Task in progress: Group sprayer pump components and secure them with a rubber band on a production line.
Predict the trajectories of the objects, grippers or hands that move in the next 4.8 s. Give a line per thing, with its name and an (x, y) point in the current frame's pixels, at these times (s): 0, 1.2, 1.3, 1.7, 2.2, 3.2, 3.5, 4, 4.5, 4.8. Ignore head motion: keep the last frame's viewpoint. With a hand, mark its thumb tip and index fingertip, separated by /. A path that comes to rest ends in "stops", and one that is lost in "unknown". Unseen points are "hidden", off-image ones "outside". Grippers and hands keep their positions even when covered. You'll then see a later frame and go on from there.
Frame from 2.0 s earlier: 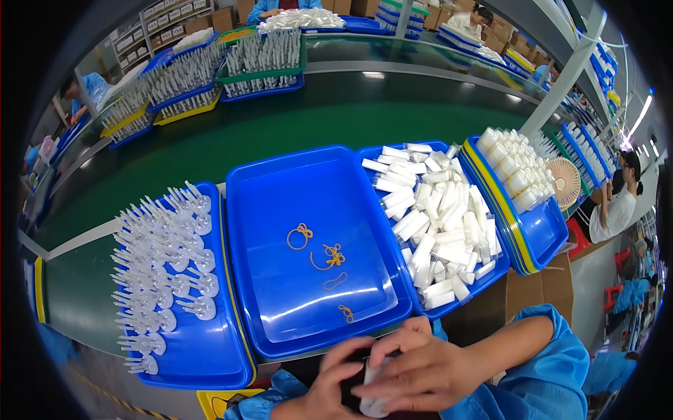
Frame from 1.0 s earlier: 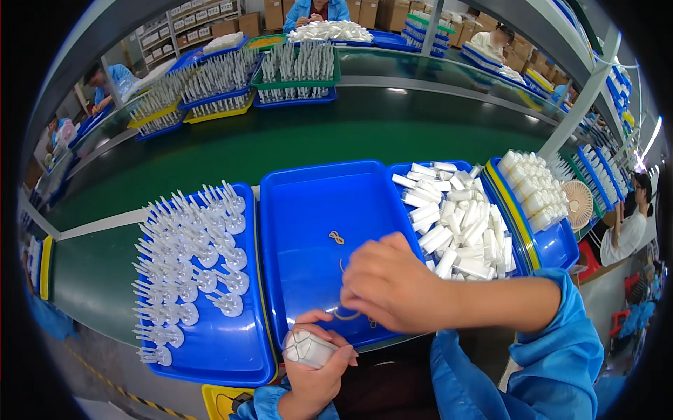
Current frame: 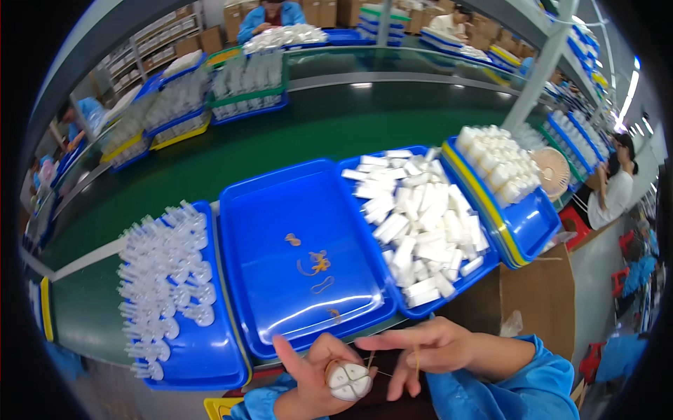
round bundle of white tubes: (348, 380) (537, 179) (536, 181) hidden hidden hidden hidden hidden hidden hidden
white pronged pump base: hidden hidden hidden (179, 323) (313, 338) (371, 345) (376, 351) (372, 363) (348, 345) (367, 344)
white tube with clear shell: hidden hidden hidden hidden hidden (388, 289) (398, 309) (385, 349) (359, 329) (379, 330)
white tube with clear shell: hidden hidden hidden hidden hidden hidden hidden hidden (383, 218) (398, 236)
left hand: (370, 374)/(320, 337) (195, 331)/(192, 313) (195, 326)/(191, 307) (188, 330)/(183, 316) (313, 353)/(302, 346) (367, 363)/(369, 359) (372, 373)/(374, 370) (366, 369)/(360, 361) (354, 361)/(344, 353) (369, 364)/(366, 358)
right hand: (417, 377)/(373, 342) (538, 174)/(545, 171) (537, 172)/(539, 174) (471, 171)/(471, 156) (411, 180)/(405, 173) (391, 287)/(374, 247) (410, 300)/(392, 268) (393, 347)/(371, 317) (402, 219)/(392, 214) (388, 258)/(386, 203)

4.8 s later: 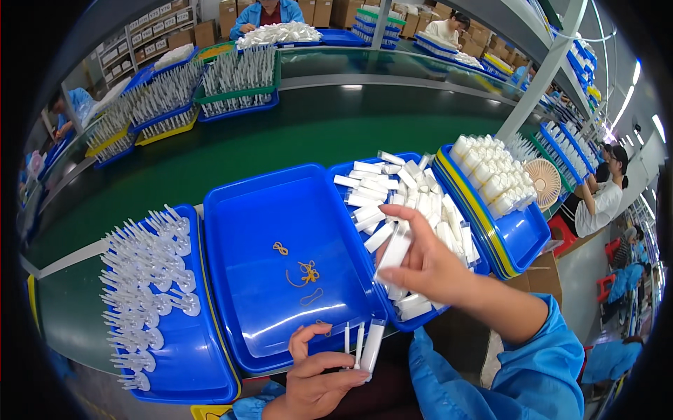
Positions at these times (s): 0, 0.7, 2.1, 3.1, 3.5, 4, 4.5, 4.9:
white pronged pump base: (360, 359) (366, 362) (347, 356) (369, 369) (373, 377) (352, 364) (333, 351) (351, 356)
white tube with clear shell: (372, 345) (381, 350) (358, 342) (385, 362) (387, 376) hidden hidden hidden
white tube with clear shell: (394, 251) (386, 309) (348, 337) hidden hidden hidden hidden hidden
white tube with clear shell: hidden (372, 213) (365, 210) (394, 324) (392, 352) (360, 347) (340, 337) (362, 346)
white tube with clear shell: hidden hidden hidden (369, 196) (369, 196) (369, 196) (360, 196) (355, 300)
left hand: (362, 379)/(360, 374) (360, 380)/(366, 376) (357, 377)/(349, 370) (366, 395)/(373, 388) (368, 402)/(376, 400) (354, 381)/(337, 373) (348, 376)/(336, 365) (360, 382)/(357, 373)
right hand: (383, 273)/(383, 215) (388, 303)/(365, 269) (393, 221)/(383, 216) (401, 334)/(381, 330) (396, 360)/(388, 354) (364, 347)/(354, 327) (373, 210)/(356, 190) (355, 307)/(328, 259)

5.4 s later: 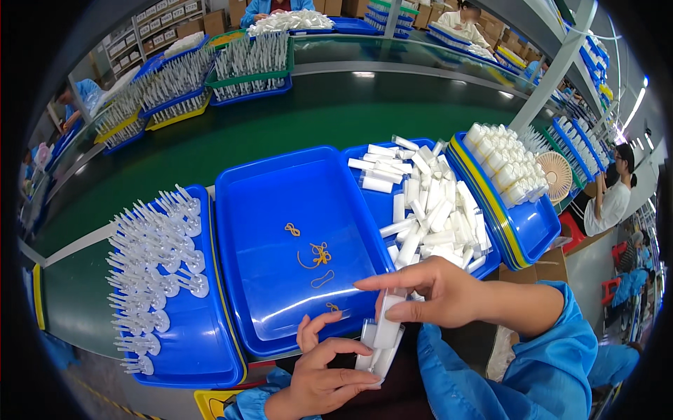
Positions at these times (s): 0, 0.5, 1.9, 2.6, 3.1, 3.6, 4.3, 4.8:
twisted orange rubber band: (292, 229) (292, 229) (390, 281) (412, 379) (371, 392) hidden hidden hidden
white pronged pump base: (374, 357) (373, 377) (288, 347) (317, 402) (326, 337) (373, 363) (526, 205) (523, 208)
white tube with clear shell: (389, 319) (373, 364) hidden hidden hidden hidden hidden hidden
left hand: (374, 386)/(377, 379) (377, 393)/(323, 370) (318, 338)/(295, 329) outside/(365, 406) (363, 355)/(298, 279) (381, 368)/(361, 333) (175, 315)/(173, 294) (154, 287)/(155, 283)
right hand: (389, 317)/(360, 286) (378, 384)/(346, 362) (389, 294)/(386, 290) (474, 341)/(466, 355) outside (391, 377)/(377, 352) (519, 213)/(532, 189) (441, 187)/(440, 165)

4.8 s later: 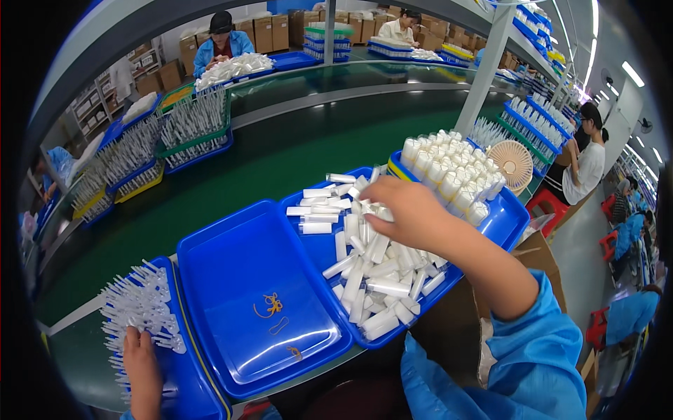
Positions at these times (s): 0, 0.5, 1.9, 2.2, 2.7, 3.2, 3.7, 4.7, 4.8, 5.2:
white pronged pump base: (137, 328) (239, 396) (331, 388) (330, 390) (294, 382) (304, 380) (314, 378) (311, 381) (301, 380) (303, 389)
white tube with clear shell: hidden (319, 212) (352, 350) (352, 373) (304, 368) (314, 368) (330, 370) (325, 367) (313, 364) (309, 371)
white tube with clear shell: (316, 228) (316, 228) (316, 228) (316, 228) (315, 232) (311, 254) (317, 332) (317, 367) (305, 364) (303, 369)
left hand: (146, 347)/(145, 343) (249, 408)/(236, 403) (332, 406)/(333, 405) (332, 411)/(335, 410) (308, 395)/(295, 389) (316, 398)/(310, 395) (322, 398)/(322, 398) (317, 393)/(304, 390) (314, 391)/(298, 387) (318, 407)/(308, 400)
right hand: (373, 219)/(369, 197) (336, 226)/(324, 215) (350, 362)/(346, 344) (351, 385)/(344, 370) (311, 247)/(303, 229) (311, 255)/(307, 243) (306, 315)/(292, 310) (314, 335)/(303, 317) (309, 262)/(303, 242) (319, 233)/(306, 214)

